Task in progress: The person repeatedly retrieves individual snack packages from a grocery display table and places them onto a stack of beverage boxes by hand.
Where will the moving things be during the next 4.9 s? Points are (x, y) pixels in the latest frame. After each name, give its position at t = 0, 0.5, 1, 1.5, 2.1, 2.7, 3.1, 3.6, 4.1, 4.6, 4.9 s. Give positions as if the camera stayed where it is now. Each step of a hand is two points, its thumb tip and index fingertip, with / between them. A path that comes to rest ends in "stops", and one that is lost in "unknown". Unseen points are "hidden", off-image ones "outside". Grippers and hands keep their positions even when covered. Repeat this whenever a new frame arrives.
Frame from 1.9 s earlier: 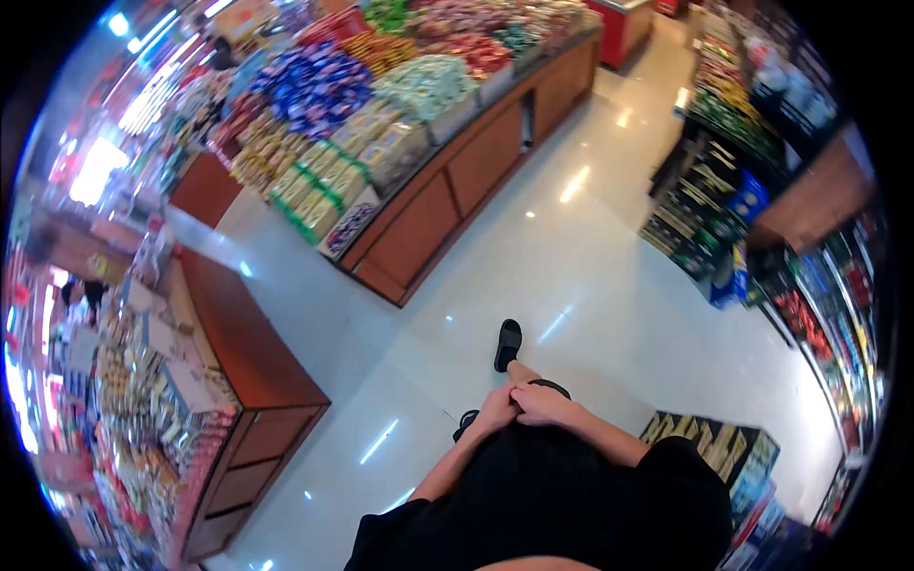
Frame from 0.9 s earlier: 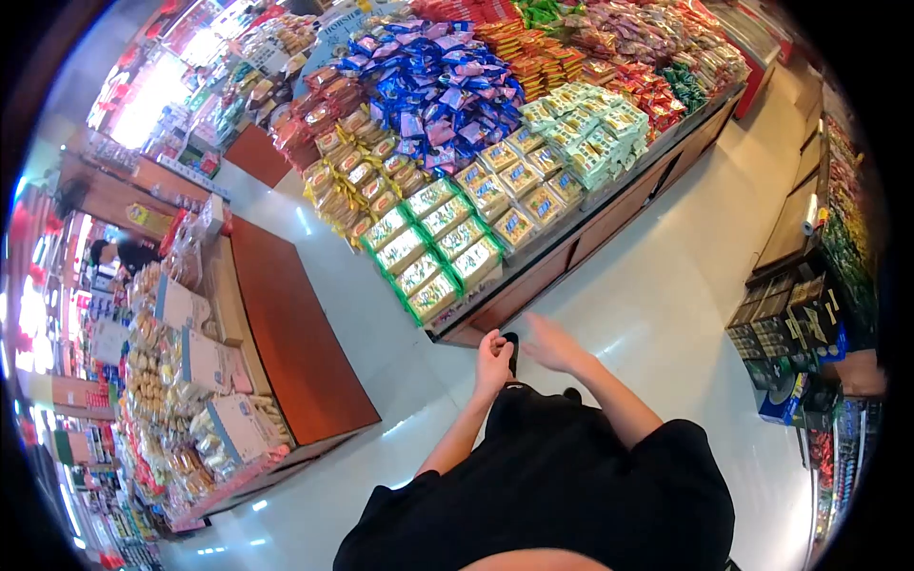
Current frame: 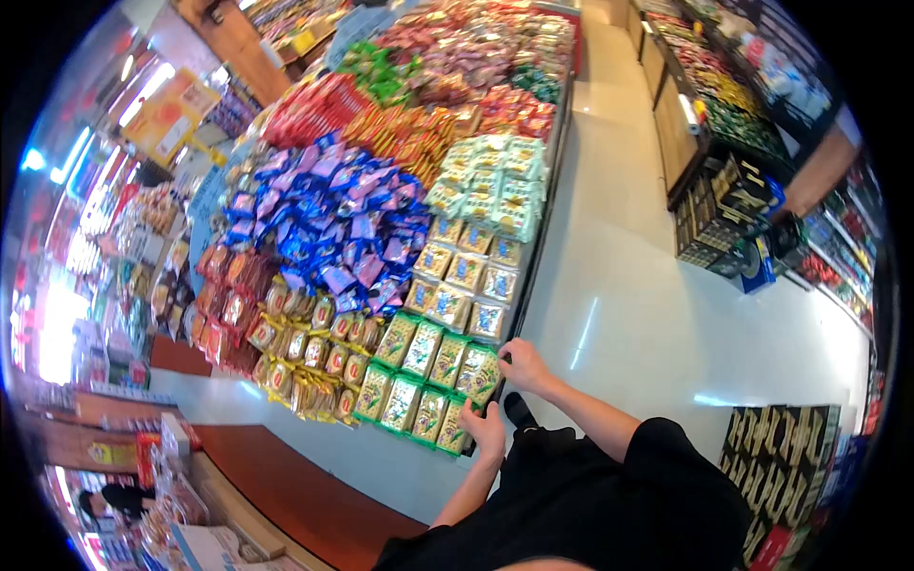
green and yellow cracker packet: (478, 373) (632, 439) (705, 513) (752, 546) (779, 560) (792, 566) stops
left hand: (492, 404)/(468, 402) (617, 450)/(609, 441) (705, 510)/(707, 499) (760, 538)/(765, 532) (787, 553)/(790, 550) (796, 559)/(799, 553) (794, 561)/(797, 554) (788, 547)/(786, 543) (728, 538)/(720, 534) (707, 513)/(708, 504) (684, 494)/(680, 487)
right hand: (500, 362)/(503, 357) (659, 450)/(662, 446) (709, 532)/(718, 528) (746, 561)/(747, 564) (775, 570)/outside unknown

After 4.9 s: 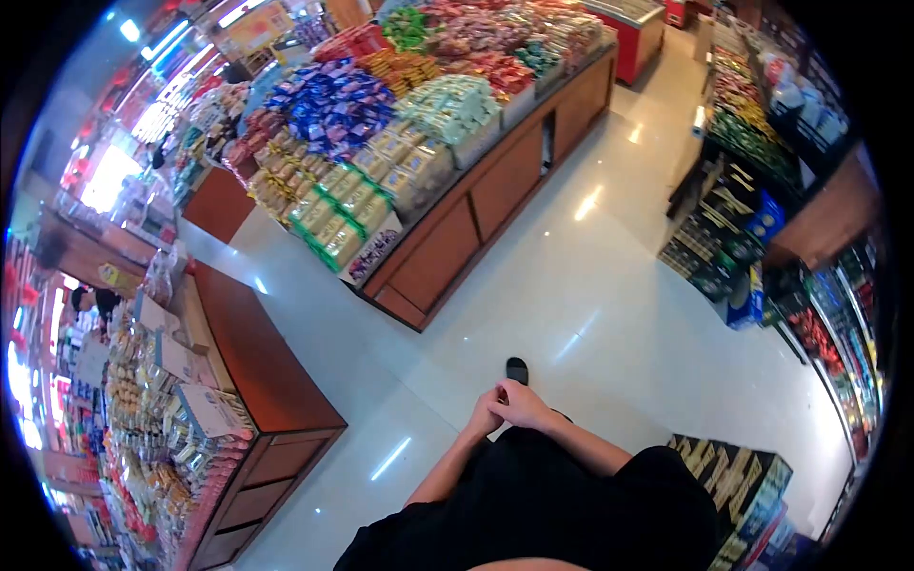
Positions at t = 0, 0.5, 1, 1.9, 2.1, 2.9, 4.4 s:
green and yellow cracker packet: (341, 244) (341, 244) (341, 244) (373, 264) (452, 303) (617, 523) outside
left hand: (510, 402)/(510, 392) (429, 294)/(426, 291) (336, 251)/(327, 263) (360, 270)/(363, 273) (434, 305)/(439, 310) (619, 505)/(621, 498) outside
right hand: (490, 405)/(500, 393) (419, 294)/(424, 285) (350, 241)/(359, 230) (383, 265)/(391, 249) (465, 311)/(476, 298) (614, 543)/(620, 544) outside

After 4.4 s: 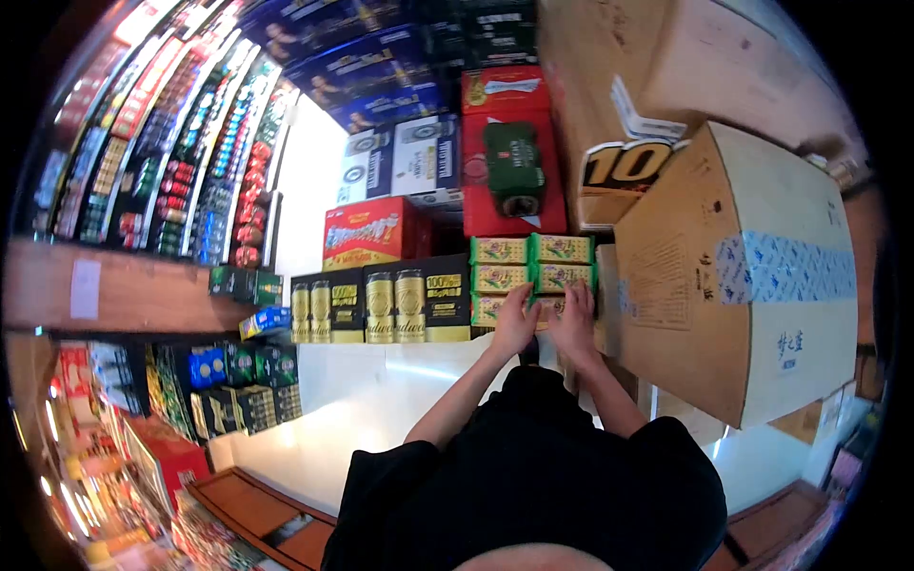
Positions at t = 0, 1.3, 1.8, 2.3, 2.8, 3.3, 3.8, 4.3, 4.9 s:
green and yellow cracker packet: outside outside outside outside outside outside outside (422, 569) (476, 482)
left hand: (537, 304)/(530, 285) outside outside outside outside outside outside (412, 570)/(408, 566) (455, 476)/(451, 464)
right hand: (552, 309)/(570, 284) outside outside outside outside outside outside (440, 559)/(441, 554) (500, 474)/(513, 462)

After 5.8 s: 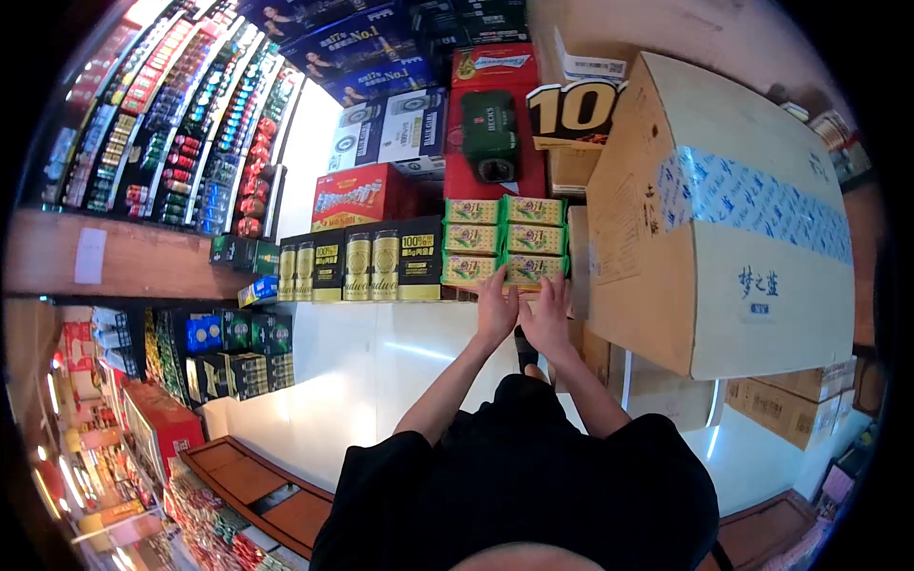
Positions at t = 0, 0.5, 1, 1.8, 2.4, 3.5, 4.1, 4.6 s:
green and yellow cracker packet: hidden hidden hidden outside outside outside (351, 543) (388, 487)
left hand: (513, 287)/(500, 266) (427, 403)/(418, 406) (393, 552)/(400, 557) outside outside outside (338, 567)/(331, 561) (363, 509)/(357, 497)
right hand: (523, 302)/(545, 275) (428, 367)/(425, 338) (383, 560)/(368, 546) outside outside outside (352, 551)/(354, 544) (402, 501)/(405, 496)

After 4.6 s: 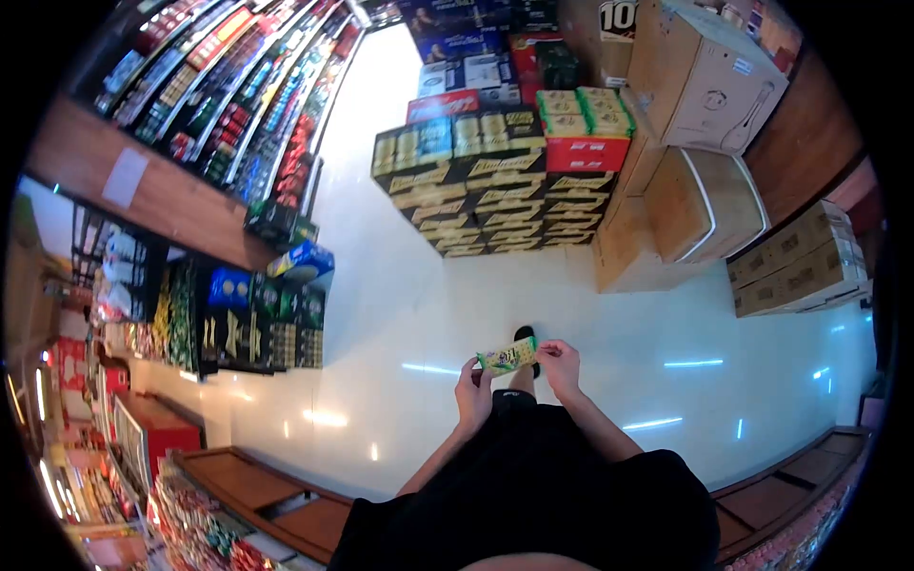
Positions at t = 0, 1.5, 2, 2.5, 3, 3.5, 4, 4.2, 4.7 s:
green and yellow cracker packet: (507, 357) (559, 96) stops
left hand: (488, 370)/(477, 358) (552, 89)/(539, 88) (544, 89)/(531, 84) (488, 266)/(479, 274) (515, 457)/(510, 457) (496, 557)/(498, 554) outside outside outside
right hand: (537, 353)/(540, 345) (574, 87)/(578, 84) (565, 88)/(569, 83) (484, 204)/(478, 197) (525, 455)/(514, 458) (493, 568)/(490, 566) outside outside outside

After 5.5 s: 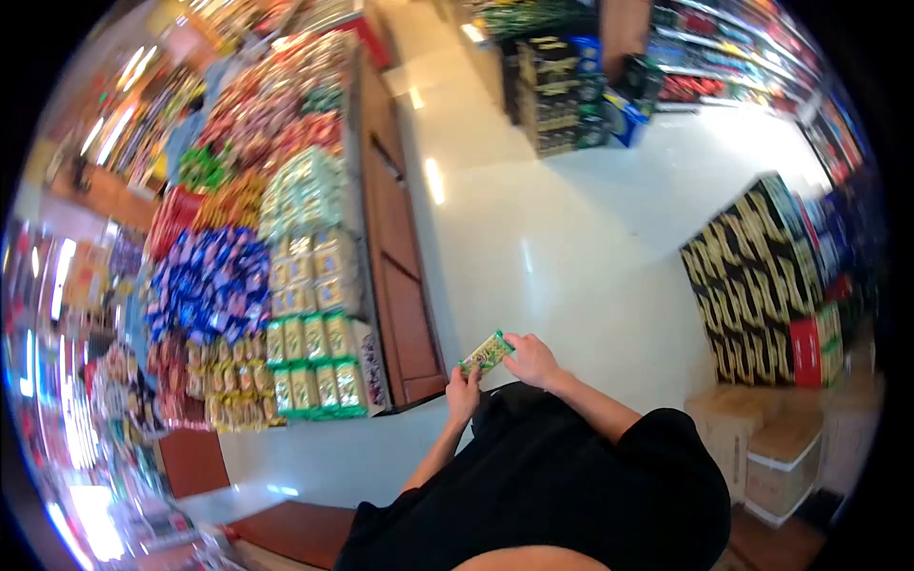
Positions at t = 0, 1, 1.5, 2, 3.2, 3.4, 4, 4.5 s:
green and yellow cracker packet: (487, 354) (778, 329) (833, 330) (851, 321) (851, 315) hidden hidden hidden
left hand: (476, 367)/(469, 370) (753, 323)/(744, 313) (812, 326)/(811, 319) (829, 316)/(827, 310) (759, 313)/(753, 303) (727, 331)/(718, 323) (573, 374)/(570, 373) (444, 376)/(437, 381)
right hand: (509, 356)/(508, 337) (770, 347)/(774, 347) (818, 351)/(819, 356) (836, 338)/(836, 344) (763, 301)/(763, 279) (734, 340)/(725, 312) (585, 400)/(572, 381) (451, 386)/(441, 372)

